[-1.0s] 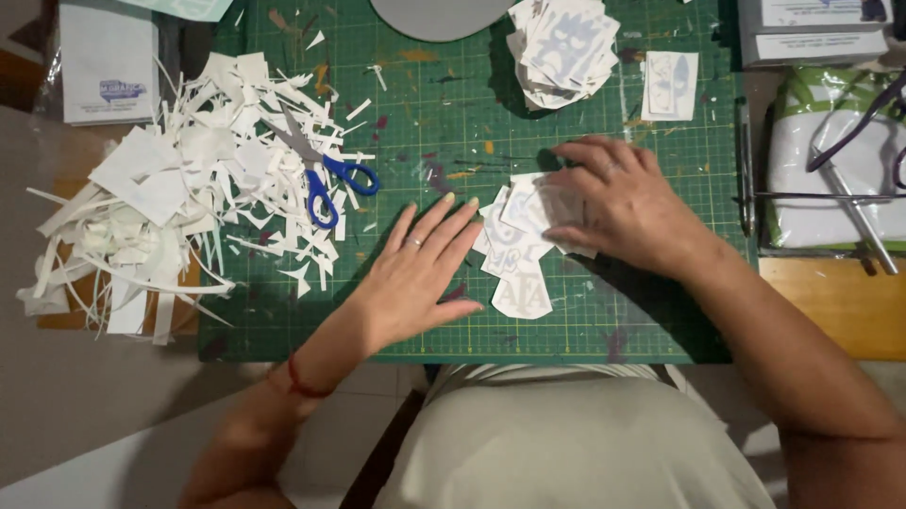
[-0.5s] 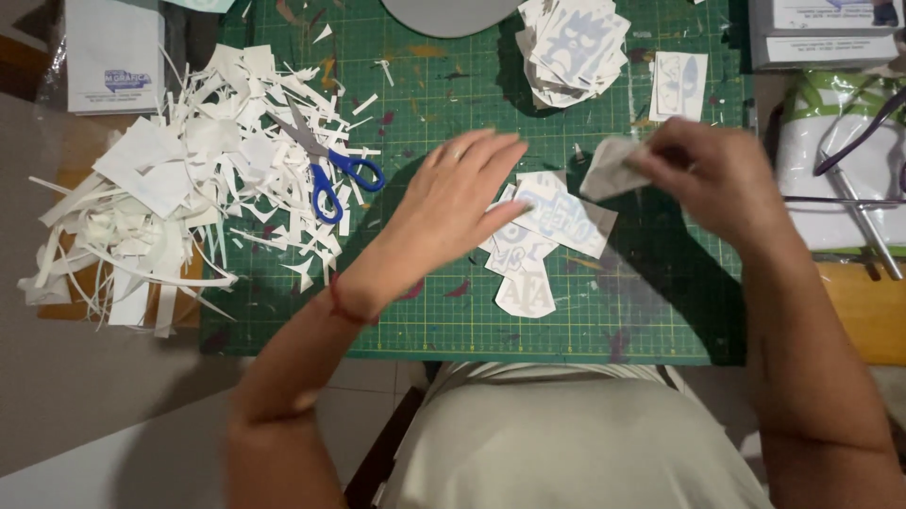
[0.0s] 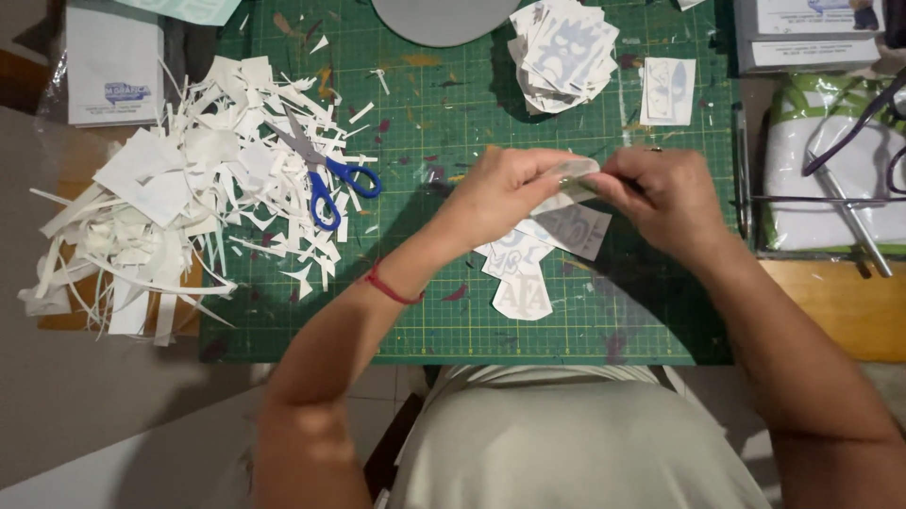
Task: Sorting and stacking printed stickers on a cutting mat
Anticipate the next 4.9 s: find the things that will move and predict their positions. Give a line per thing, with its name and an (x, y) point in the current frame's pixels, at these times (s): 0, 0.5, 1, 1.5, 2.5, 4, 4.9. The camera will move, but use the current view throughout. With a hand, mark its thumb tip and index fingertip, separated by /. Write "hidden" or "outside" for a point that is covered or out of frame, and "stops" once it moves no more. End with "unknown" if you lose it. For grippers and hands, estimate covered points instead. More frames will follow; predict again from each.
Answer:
bunch of printed stickers: (566, 181) (498, 133) (507, 130) (488, 119) (507, 139) (497, 127) (476, 113)
rectangular sticker with blue lettering: hidden (525, 214) (537, 188) (473, 119) hidden hidden hidden
small printed white sticker: hidden hidden (518, 225) (518, 225) (516, 136) hidden hidden
large grey-blue printed stickers: (578, 229) (578, 229) (578, 229) (578, 229) (578, 229) (578, 229) (552, 241)
left hand: (559, 180)/(589, 157) (491, 129)/(509, 109) (489, 120)/(503, 112) (475, 116)/(484, 108) (516, 146)/(524, 136) (508, 132)/(512, 141) (488, 110)/(493, 116)
right hand: (592, 180)/(605, 183) (554, 230)/(505, 187) (562, 177)/(571, 169) (545, 176)/(546, 142) (553, 151)/(548, 145) (544, 160)/(562, 154) (521, 241)/(513, 203)

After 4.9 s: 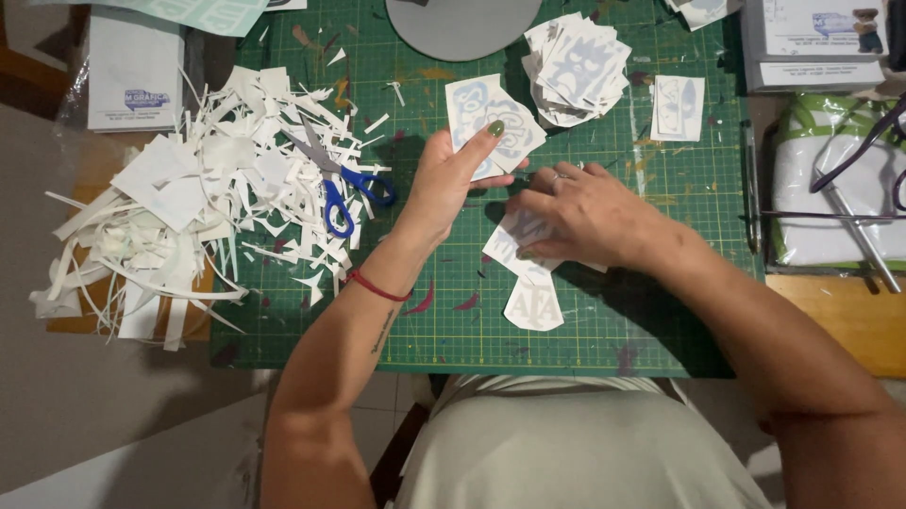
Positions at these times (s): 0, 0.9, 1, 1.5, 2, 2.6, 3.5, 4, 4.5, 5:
bunch of printed stickers: (493, 126) (494, 126) (495, 126) (500, 129) (517, 145) (516, 143) (456, 94) (473, 107) (475, 106) (466, 106)
large grey-blue printed stickers: (566, 252) (573, 257) (573, 257) (593, 214) (573, 195) (636, 168) (490, 103) (503, 116) (507, 115) (495, 114)
white sticker with ATA lettering: (534, 305) (522, 303) (522, 303) (526, 264) (521, 238) (516, 236) (516, 236) (515, 232) (514, 230) (495, 234)
left hand: (505, 123)/(508, 130) (505, 124)/(513, 132) (504, 123)/(512, 132) (497, 135)/(499, 142) (543, 152)/(535, 154) (508, 142)/(495, 137) (450, 106)/(438, 106) (472, 108)/(465, 106) (470, 110)/(463, 108) (467, 105)/(462, 100)
right hand: (532, 252)/(524, 214) (531, 257)/(538, 213) (530, 257)/(540, 214) (573, 187)/(564, 163) (584, 171)/(571, 133) (671, 124)/(641, 104) (576, 172)/(570, 143) (532, 251)/(541, 198) (537, 247)/(543, 206) (522, 239)/(507, 186)

